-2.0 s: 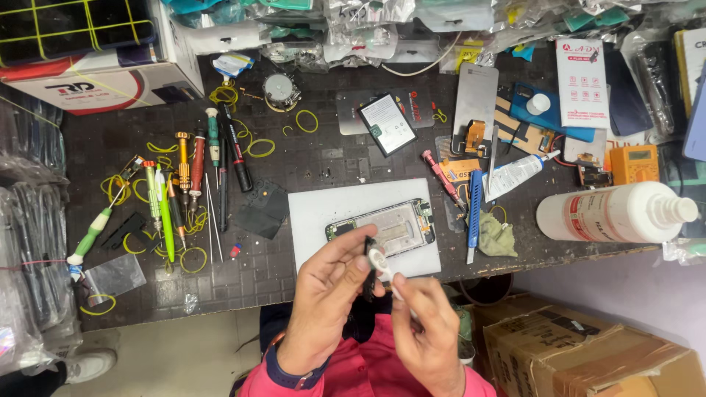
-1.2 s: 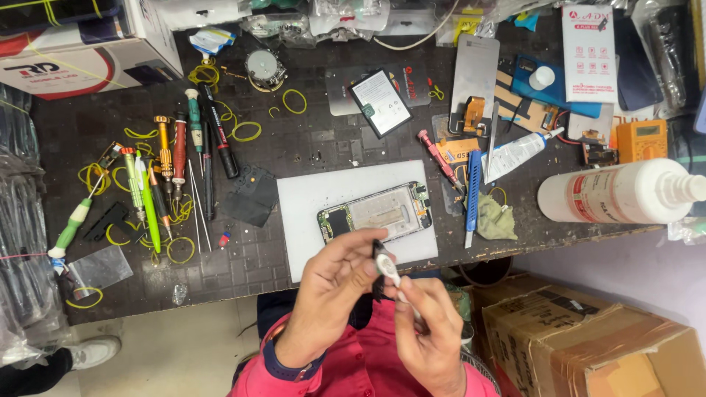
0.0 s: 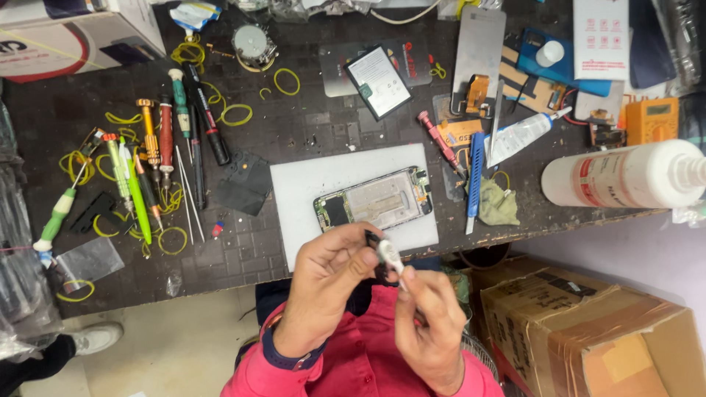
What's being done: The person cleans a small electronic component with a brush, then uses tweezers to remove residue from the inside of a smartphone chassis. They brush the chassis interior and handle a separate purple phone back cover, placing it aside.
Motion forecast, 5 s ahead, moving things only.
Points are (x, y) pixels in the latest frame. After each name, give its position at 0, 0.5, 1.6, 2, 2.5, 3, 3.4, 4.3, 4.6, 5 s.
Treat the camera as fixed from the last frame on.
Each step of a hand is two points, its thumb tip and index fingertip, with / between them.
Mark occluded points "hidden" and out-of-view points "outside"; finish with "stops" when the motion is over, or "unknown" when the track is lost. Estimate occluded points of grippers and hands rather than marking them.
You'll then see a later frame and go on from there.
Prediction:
white and orange toothbrush: (405, 283) (402, 281) (405, 284) (409, 287) (409, 285) (412, 285) (412, 283) (422, 277) (429, 272) (419, 284)
left hand: (373, 256)/(383, 240) (369, 244)/(377, 227) (375, 250)/(381, 230) (376, 255)/(383, 235) (377, 255)/(384, 232) (382, 264)/(389, 241) (382, 260)/(387, 240) (379, 252)/(395, 228) stops
right hand: (405, 290)/(410, 268) (402, 290)/(405, 265) (403, 290)/(411, 267) (406, 292)/(414, 271) (407, 293)/(413, 270) (410, 293)/(418, 275) (410, 291)/(418, 271) (422, 283)/(424, 268) (430, 279)/(433, 267) (422, 285)/(421, 269)

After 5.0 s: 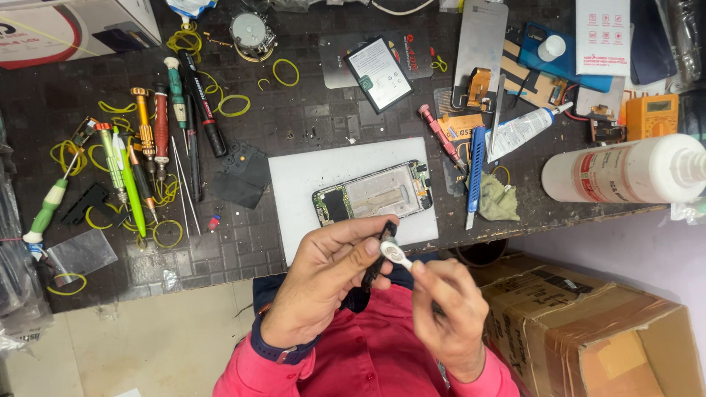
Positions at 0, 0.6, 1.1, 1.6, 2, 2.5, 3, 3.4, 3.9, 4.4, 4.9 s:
small black speaker module: (378, 255) (379, 261) (386, 267) (385, 269) (383, 267) (376, 260) (371, 258) (372, 259) (376, 261) (377, 260) (376, 243)
white and orange toothbrush: (419, 273) (422, 273) (427, 280) (432, 278) (453, 250) (432, 274) (468, 216) (456, 223) (428, 261) (416, 275) (431, 263)
left hand: (375, 244)/(393, 223) (376, 247)/(396, 226) (383, 254)/(402, 232) (381, 257)/(399, 236) (379, 255)/(395, 234) (371, 250)/(387, 230) (367, 250)/(380, 228) (369, 248)/(383, 228) (373, 250)/(388, 225) (376, 247)/(392, 220) (374, 246)/(375, 203)
right hand: (421, 275)/(422, 258) (424, 279)/(425, 262) (424, 278)/(431, 269) (428, 273)/(432, 262) (454, 256)/(458, 242) (432, 273)/(436, 263) (454, 247)/(483, 208) (445, 251)/(468, 215) (425, 267)/(434, 243) (415, 277)/(417, 260) (428, 273)/(438, 249)

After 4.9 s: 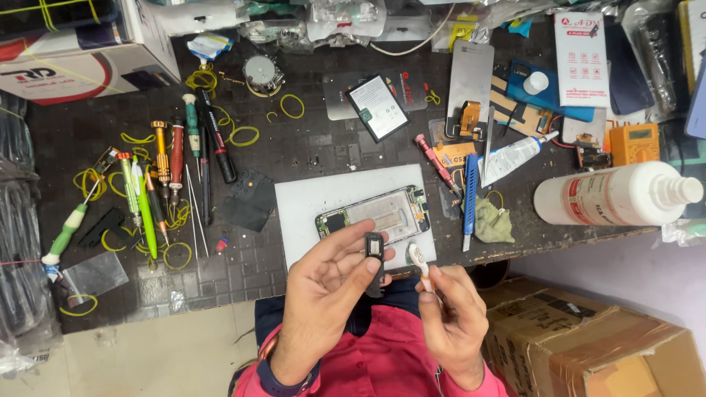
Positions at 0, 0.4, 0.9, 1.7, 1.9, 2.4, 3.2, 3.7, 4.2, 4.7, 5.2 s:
small black speaker module: (374, 262) (374, 266) (386, 281) (391, 280) (393, 279) (394, 286) (393, 267) (404, 283) (415, 335) (408, 304) (413, 297)
white and orange toothbrush: (427, 282) (413, 282) (423, 287) (420, 292) (432, 295) (440, 283) (464, 278) (466, 236) (440, 162) (368, 115) (368, 115)
left hand: (372, 265)/(372, 225) (371, 264)/(376, 222) (378, 280)/(394, 245) (386, 277)/(399, 242) (388, 277)/(400, 242) (390, 285)/(406, 248) (392, 272)/(385, 228) (400, 292)/(391, 238) (411, 341)/(417, 304) (404, 314)/(399, 281) (407, 310)/(401, 280)
right hand: (425, 292)/(433, 268) (412, 289)/(412, 268) (418, 291)/(419, 276) (418, 297)/(417, 281) (426, 293)/(433, 280) (436, 283)/(443, 269) (463, 277)/(463, 269) (469, 247)/(466, 232) (451, 188)/(453, 159) (415, 200)/(411, 175) (422, 293)/(413, 281)

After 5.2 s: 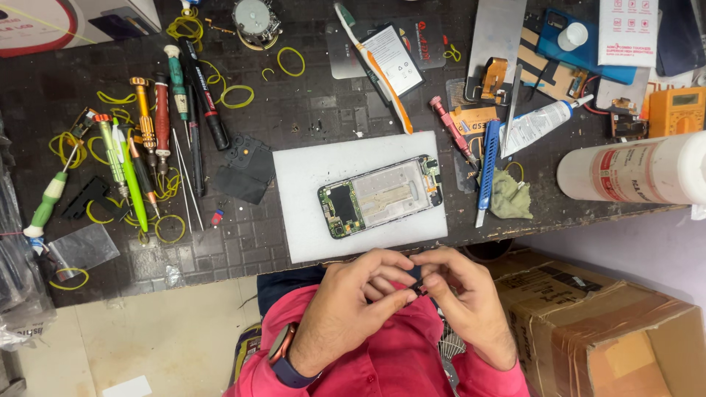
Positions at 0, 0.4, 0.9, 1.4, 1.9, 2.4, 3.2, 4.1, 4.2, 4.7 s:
small black speaker module: (418, 280) (445, 281) (435, 293) (453, 280) (488, 189) (466, 176) (459, 186) (448, 180) (449, 175) (447, 168)
left hand: (411, 296)/(406, 263) (464, 304)/(462, 250) outside (384, 383)/(362, 344) (326, 269)/(305, 258) (311, 224)/(288, 219) (298, 207)/(280, 203) (306, 204)/(293, 207) (307, 203)/(293, 208) (306, 205)/(295, 213)
right hand: (427, 275)/(418, 261) (451, 270)/(450, 257) (450, 272)/(446, 267) (464, 267)/(459, 261) (506, 181)/(505, 178) (483, 165)/(482, 163) (501, 170)/(492, 167) (480, 166)/(484, 168) (478, 164)/(486, 165) (471, 164)/(486, 166)

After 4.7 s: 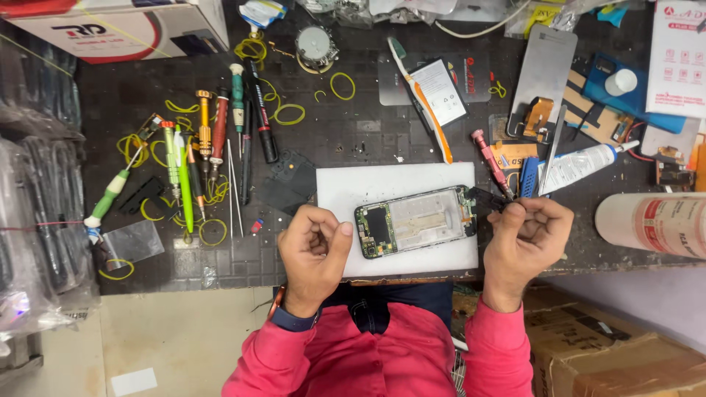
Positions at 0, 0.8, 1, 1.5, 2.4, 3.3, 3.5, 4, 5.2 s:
small black speaker module: (489, 201) (494, 199) (493, 197) (492, 195) (514, 194) (514, 259) (504, 229) (496, 228) (490, 231)
left hand: (348, 224)/(336, 230) (344, 223)/(332, 232) (341, 221)/(331, 230) (341, 221)/(328, 227) (353, 231)/(339, 236) (409, 257)/(394, 199) (407, 254)/(393, 199) (407, 252)/(393, 202) (405, 252)/(391, 206)
right hand: (515, 201)/(529, 204) (521, 203)/(534, 205) (523, 200)/(532, 208) (517, 202)/(526, 206) (531, 200)/(541, 195) (522, 224)/(520, 208) (487, 208)/(493, 190) (473, 205)/(480, 193) (469, 207)/(475, 193)

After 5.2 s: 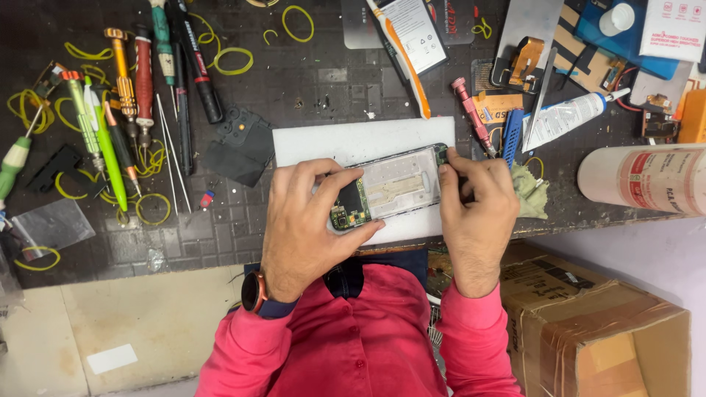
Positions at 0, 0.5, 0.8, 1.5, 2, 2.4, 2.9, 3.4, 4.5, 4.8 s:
small black speaker module: (467, 193) (465, 182) (466, 173) (467, 153) stops
opened smartphone chassis: (388, 186) (388, 186) (385, 184) (390, 177) (388, 186) (386, 182) (373, 180) (363, 182) (384, 169) (383, 172)
left hand: (375, 223)/(357, 172) (369, 226)/(348, 172) (369, 225)/(345, 171) (367, 222)/(349, 166) (371, 224)/(347, 165) (368, 216)/(309, 150) (393, 218)/(351, 162) (367, 166)/(361, 147) (399, 145)/(373, 143) (401, 155)/(370, 143)
right hand: (444, 169)/(452, 152) (492, 167)/(474, 126) (433, 150)/(430, 123) (239, 162)/(250, 105) (408, 148)/(409, 114) (438, 172)/(430, 160) (406, 235)/(418, 230) (505, 180)/(525, 171) (536, 128)/(563, 130) (543, 110)/(555, 96)

